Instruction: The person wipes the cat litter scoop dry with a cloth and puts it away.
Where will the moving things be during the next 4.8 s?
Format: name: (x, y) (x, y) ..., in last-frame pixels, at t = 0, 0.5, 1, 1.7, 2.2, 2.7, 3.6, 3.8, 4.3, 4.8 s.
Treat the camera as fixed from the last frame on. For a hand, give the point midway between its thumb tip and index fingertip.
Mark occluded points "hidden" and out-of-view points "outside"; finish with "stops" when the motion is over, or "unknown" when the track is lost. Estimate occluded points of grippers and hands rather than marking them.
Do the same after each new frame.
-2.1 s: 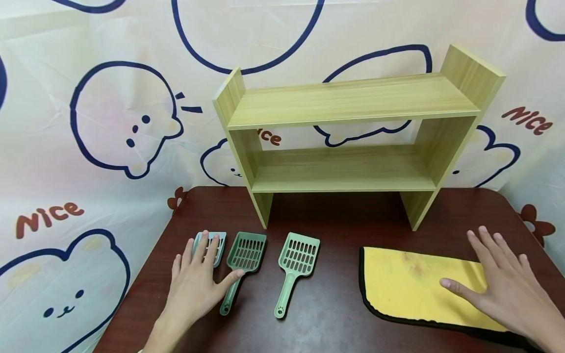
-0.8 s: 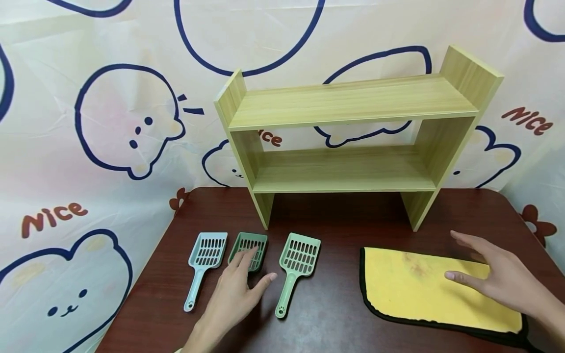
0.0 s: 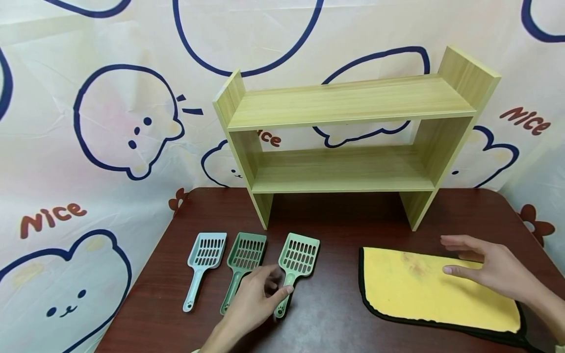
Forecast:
light green litter scoop: (297, 265) (297, 265) (296, 265) (301, 267) (303, 272) (301, 270) (301, 253) (302, 254) (307, 248) (308, 246)
yellow cloth with black trim: (435, 290) (435, 290) (435, 290) (435, 291) (435, 290) (432, 289) (428, 268) (425, 271) stops
left hand: (282, 280) (285, 285) (286, 289) (279, 291) (272, 291) (270, 284) (273, 266) (273, 267) (278, 259) (280, 256)
right hand: (436, 253) (430, 255) (422, 259) (425, 263) (431, 261) (436, 262) (443, 245) (441, 243) (429, 232) (420, 242)

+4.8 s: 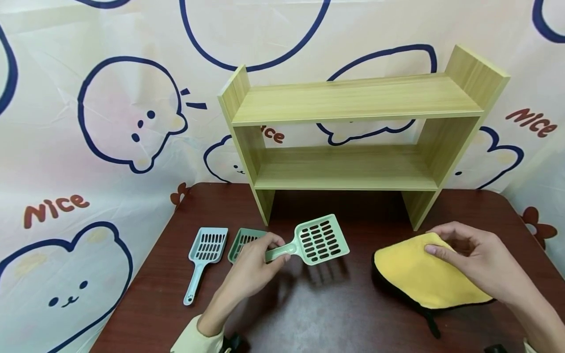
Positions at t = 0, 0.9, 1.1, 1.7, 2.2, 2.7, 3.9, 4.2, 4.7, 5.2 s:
light green litter scoop: (310, 243) (326, 228) (326, 226) (331, 226) (334, 233) (336, 236) (335, 236) (335, 236) (338, 237) (341, 239)
yellow cloth with black trim: (426, 275) (414, 258) (414, 257) (409, 262) (395, 257) (381, 261) (385, 260) (387, 257) (381, 263) (374, 270)
left hand: (281, 253) (299, 240) (300, 235) (307, 235) (313, 242) (318, 247) (318, 248) (317, 246) (321, 250) (323, 252)
right hand: (422, 242) (418, 218) (414, 220) (405, 219) (390, 218) (374, 221) (382, 219) (385, 218) (376, 222) (367, 228)

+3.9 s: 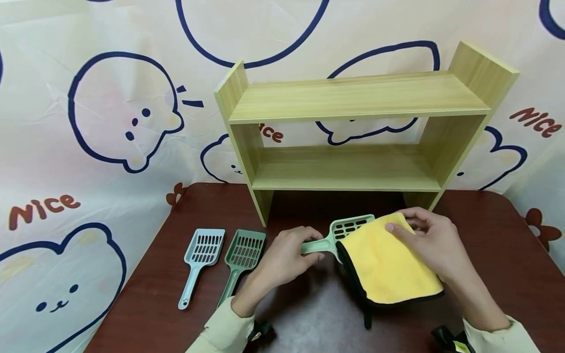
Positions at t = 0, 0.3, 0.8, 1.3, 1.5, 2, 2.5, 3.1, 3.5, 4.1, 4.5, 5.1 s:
light green litter scoop: (335, 238) (336, 238) (338, 239) (342, 241) (342, 241) (339, 242) (342, 246) (345, 251) (342, 246) (340, 243) (344, 248) (344, 251)
yellow cloth with black trim: (387, 263) (389, 260) (383, 266) (376, 273) (382, 269) (405, 256) (392, 265) (383, 272) (389, 268) (393, 262) (386, 270) (381, 274)
left hand: (318, 250) (317, 249) (321, 253) (323, 255) (323, 255) (315, 250) (323, 257) (327, 259) (322, 255) (319, 252) (324, 257) (326, 259)
right hand: (384, 220) (386, 220) (377, 224) (369, 230) (376, 227) (399, 216) (383, 222) (369, 231) (380, 225) (387, 221) (372, 229) (364, 234)

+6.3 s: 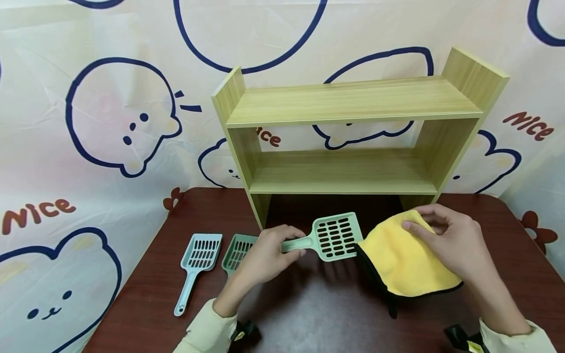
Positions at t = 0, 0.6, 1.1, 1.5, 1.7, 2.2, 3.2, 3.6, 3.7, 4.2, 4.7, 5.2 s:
light green litter scoop: (326, 238) (328, 235) (338, 230) (346, 228) (344, 227) (333, 232) (346, 228) (337, 232) (335, 233) (343, 234) (346, 234) (337, 244)
yellow cloth with black trim: (406, 257) (405, 252) (377, 257) (362, 264) (367, 264) (393, 252) (370, 263) (391, 251) (392, 251) (373, 268) (379, 266) (397, 247)
left hand: (301, 247) (302, 244) (311, 242) (316, 239) (315, 239) (306, 240) (317, 239) (310, 241) (309, 241) (315, 244) (318, 243) (309, 249)
right hand: (403, 218) (403, 213) (380, 220) (370, 224) (373, 223) (392, 214) (375, 219) (391, 213) (394, 213) (375, 221) (378, 220) (395, 215)

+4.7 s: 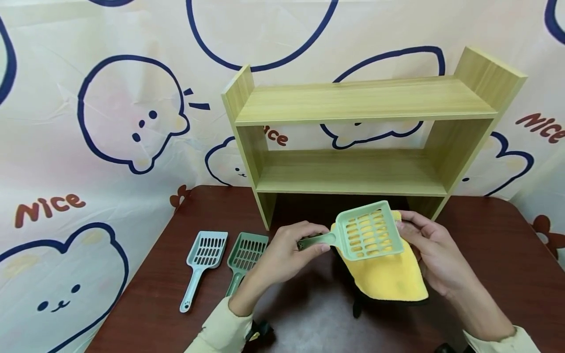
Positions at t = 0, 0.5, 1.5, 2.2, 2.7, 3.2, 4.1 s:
light green litter scoop: (354, 234) (344, 244) (359, 246) (343, 246) (346, 248) (356, 248) (329, 224)
yellow cloth with black trim: (387, 268) (405, 248) (383, 273) (405, 250) (399, 252) (386, 274) (399, 258)
left hand: (325, 243) (316, 249) (330, 251) (316, 251) (318, 251) (326, 251) (302, 233)
right hand: (386, 221) (404, 216) (388, 219) (400, 217) (394, 219) (384, 223) (396, 223)

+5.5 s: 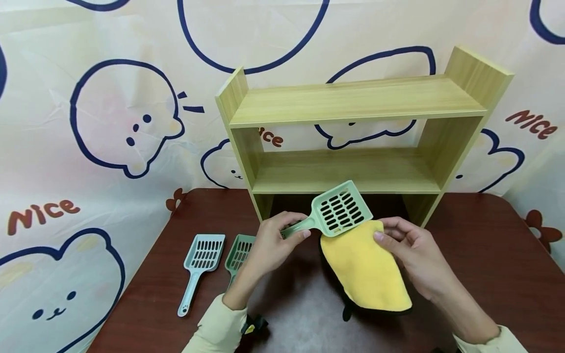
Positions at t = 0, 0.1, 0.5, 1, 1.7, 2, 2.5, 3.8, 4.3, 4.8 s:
light green litter scoop: (330, 214) (328, 214) (326, 215) (333, 213) (330, 213) (330, 215) (325, 211) (273, 189) (263, 161) (260, 146)
yellow cloth with black trim: (365, 267) (371, 263) (374, 259) (362, 268) (374, 261) (379, 257) (390, 259) (398, 278) stops
left hand: (305, 227) (303, 228) (300, 227) (306, 227) (303, 228) (303, 231) (297, 227) (244, 207) (228, 180) (224, 162)
right hand: (369, 232) (374, 228) (379, 226) (366, 234) (379, 226) (385, 221) (391, 218) (400, 241) (401, 245) (400, 246)

